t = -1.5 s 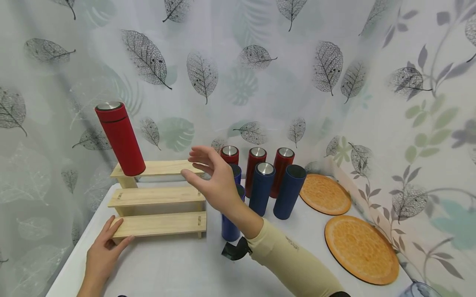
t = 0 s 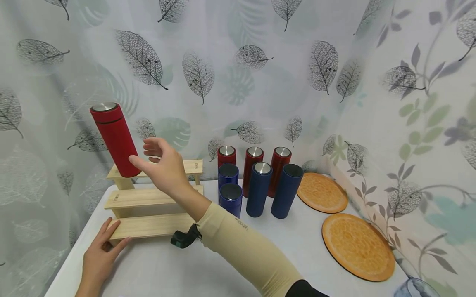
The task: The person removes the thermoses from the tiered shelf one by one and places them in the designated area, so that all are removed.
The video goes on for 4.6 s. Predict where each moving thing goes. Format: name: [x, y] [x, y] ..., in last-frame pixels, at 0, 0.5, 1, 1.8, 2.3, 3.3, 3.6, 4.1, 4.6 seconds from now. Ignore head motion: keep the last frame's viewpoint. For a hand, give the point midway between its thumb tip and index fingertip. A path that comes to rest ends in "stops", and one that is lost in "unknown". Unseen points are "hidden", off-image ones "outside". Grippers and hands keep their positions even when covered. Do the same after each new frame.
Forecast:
red thermos with silver top: [117, 140] [117, 140] [117, 140] [117, 140] [114, 140] [114, 140] [114, 140] [111, 134] [108, 134]
right hand: [137, 149] [133, 147] [135, 148] [130, 147] [124, 146] [122, 144] [122, 145] [118, 140] [116, 141]

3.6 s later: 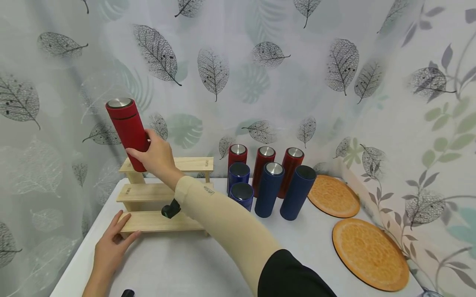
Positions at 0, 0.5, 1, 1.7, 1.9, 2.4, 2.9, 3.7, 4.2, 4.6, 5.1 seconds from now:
red thermos with silver top: [129, 135] [126, 129] [124, 129] [136, 135] [143, 141] [160, 152] [183, 168] [208, 184] [224, 196] [238, 198] [249, 199]
right hand: [136, 140] [132, 135] [131, 136] [142, 143] [148, 148] [165, 161] [185, 176] [209, 190] [225, 201] [238, 203] [249, 204]

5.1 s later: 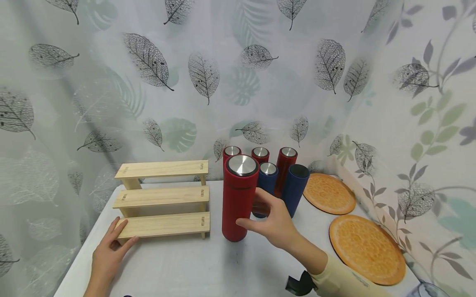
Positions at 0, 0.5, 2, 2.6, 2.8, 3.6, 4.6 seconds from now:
red thermos with silver top: [239, 198] [259, 193] [277, 200] [275, 206] [274, 207] [273, 211] [272, 212]
right hand: [241, 204] [260, 199] [279, 204] [276, 208] [276, 210] [274, 213] [274, 215]

